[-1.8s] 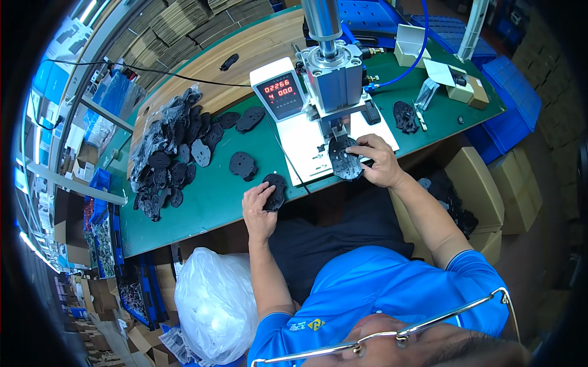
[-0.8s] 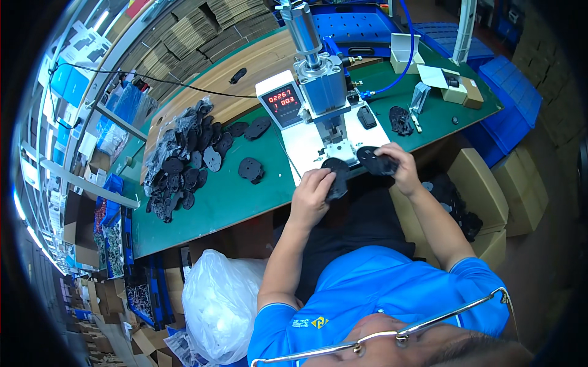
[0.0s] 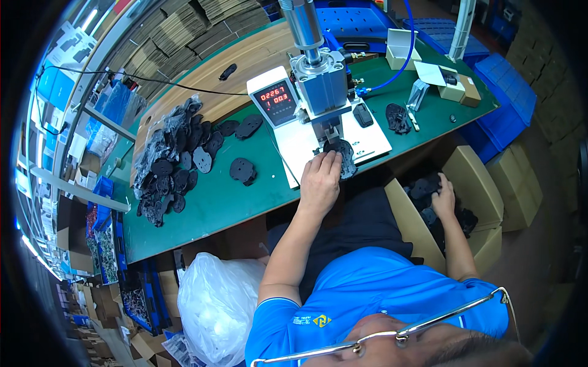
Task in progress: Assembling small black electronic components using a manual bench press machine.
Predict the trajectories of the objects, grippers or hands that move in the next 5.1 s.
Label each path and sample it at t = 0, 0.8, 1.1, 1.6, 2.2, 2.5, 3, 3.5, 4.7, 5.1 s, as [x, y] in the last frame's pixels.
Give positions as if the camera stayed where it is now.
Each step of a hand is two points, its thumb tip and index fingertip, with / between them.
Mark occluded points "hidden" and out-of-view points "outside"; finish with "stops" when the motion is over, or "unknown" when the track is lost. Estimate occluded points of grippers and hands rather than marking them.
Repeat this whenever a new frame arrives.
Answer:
black oval plastic plate: [342, 158] [339, 158] [337, 159] [339, 160] [338, 158] [338, 156] [426, 174] hidden hidden hidden
black oval plastic plate: [243, 170] [243, 170] [246, 176] [251, 185] [274, 198] [283, 191] [338, 160] stops
black oval plastic plate: [248, 127] [248, 127] [248, 127] [248, 127] [248, 127] [248, 127] [248, 127] [248, 127] [250, 124] [242, 143]
left hand: [331, 172]/[338, 153] [303, 175]/[296, 154] [247, 172]/[230, 160] [261, 192]/[240, 181] [272, 212]/[271, 196] [278, 204]/[279, 189] [327, 172]/[336, 154] [331, 173]/[338, 154] [250, 127]/[229, 124] [250, 152]/[227, 141]
right hand: [435, 192]/[438, 173] [357, 169]/[348, 152] [352, 170]/[346, 153] [353, 170]/[347, 154] [348, 171]/[345, 155] [349, 165]/[346, 151] [429, 180]/[429, 172] [427, 185]/[428, 166] [348, 169]/[345, 153] [350, 168]/[346, 152]

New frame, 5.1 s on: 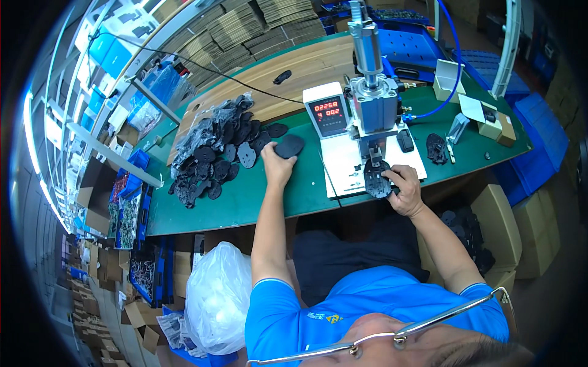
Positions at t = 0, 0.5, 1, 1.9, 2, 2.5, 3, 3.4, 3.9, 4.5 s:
black oval plastic plate: [377, 178] [377, 177] [375, 178] [478, 221] [489, 220] hidden hidden hidden hidden hidden
black oval plastic plate: [288, 147] [292, 184] [304, 207] [378, 178] [382, 176] [373, 177] [375, 178] stops
left hand: [295, 157]/[275, 143] [303, 201]/[314, 177] [302, 222]/[300, 204] [365, 190]/[376, 175] [367, 189]/[381, 174] [354, 193]/[371, 174] [359, 191]/[374, 173] [346, 193]/[357, 170] [282, 138]/[279, 136] [294, 128]/[278, 125]
right hand: [386, 189]/[385, 173] [387, 188]/[386, 173] [384, 190]/[383, 175] [481, 222]/[483, 220] [489, 220]/[491, 217] [450, 212]/[453, 199] [392, 192]/[385, 174] [393, 188]/[389, 174] [387, 188]/[387, 175] [388, 187]/[388, 174]

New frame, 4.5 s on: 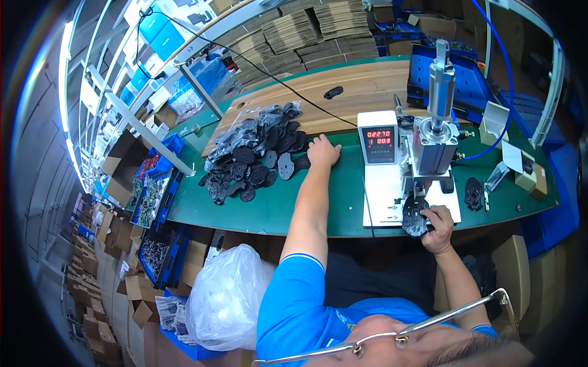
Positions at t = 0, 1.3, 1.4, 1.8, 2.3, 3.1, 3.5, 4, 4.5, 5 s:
black oval plastic plate: [415, 216] [445, 236] [460, 247] [493, 273] hidden hidden hidden hidden hidden hidden
black oval plastic plate: hidden [399, 224] [410, 219] [417, 215] [417, 216] [417, 216] [416, 216] [413, 216] [414, 214] [472, 251]
black oval plastic plate: [286, 166] [286, 166] [286, 166] [286, 166] [286, 166] hidden hidden [320, 216] [335, 232] [415, 216]
left hand: [339, 146]/[322, 140] [379, 233]/[396, 220] [390, 227]/[408, 214] [400, 222]/[414, 209] [398, 224]/[414, 209] [314, 174]/[304, 162] [279, 166]/[274, 171] [307, 208]/[297, 198] [326, 243]/[331, 231] [403, 225]/[413, 218]
right hand: [422, 225]/[424, 212] [447, 242]/[451, 230] [462, 254]/[465, 242] [494, 276]/[501, 268] [459, 241]/[463, 224] [425, 224]/[424, 210] [422, 223]/[423, 212] [419, 222]/[421, 210] [421, 222]/[422, 210] [471, 258]/[475, 246]

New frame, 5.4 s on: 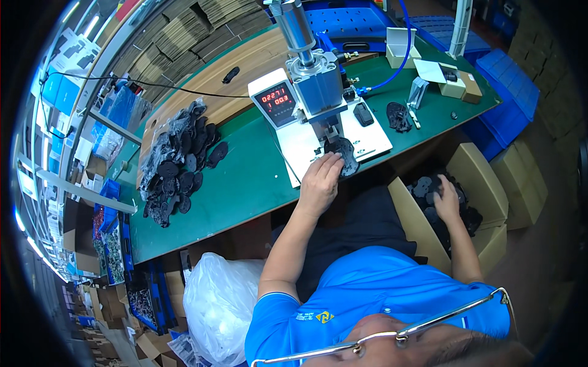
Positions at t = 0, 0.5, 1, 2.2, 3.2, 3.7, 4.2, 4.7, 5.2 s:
black oval plastic plate: [343, 157] [342, 156] [336, 158] [339, 160] [363, 141] [448, 174] [448, 185] hidden hidden
black oval plastic plate: [218, 154] [218, 154] [218, 154] [253, 187] [295, 189] [342, 158] [336, 160] [335, 161] [341, 157]
left hand: [335, 170]/[342, 160] [333, 173]/[341, 162] [292, 164]/[286, 148] [269, 198]/[251, 184] [288, 199]/[291, 185] [347, 169]/[348, 152] [344, 169]/[345, 155] [334, 175]/[339, 157] [330, 175]/[341, 156]
right hand: [437, 195]/[440, 176] [365, 165]/[356, 147] [358, 164]/[351, 151] [360, 163]/[349, 149] [352, 146]/[351, 139] [446, 172]/[444, 168] [453, 185]/[456, 177] [427, 168]/[425, 159] [364, 164]/[353, 146]

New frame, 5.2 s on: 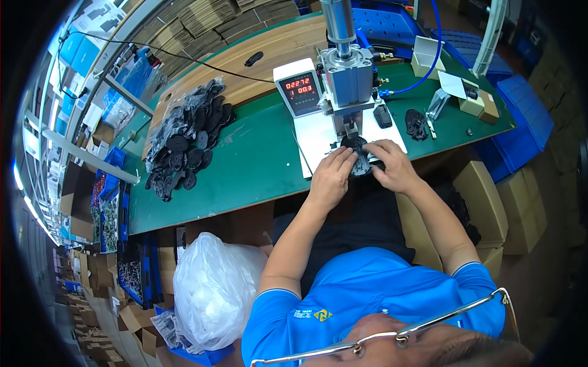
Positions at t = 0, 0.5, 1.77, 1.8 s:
black oval plastic plate: [356, 155] [355, 157] [372, 151] [372, 150]
left hand: [341, 171]/[355, 154] [344, 174]/[354, 155] [265, 161]/[263, 159] [266, 160]/[263, 159]

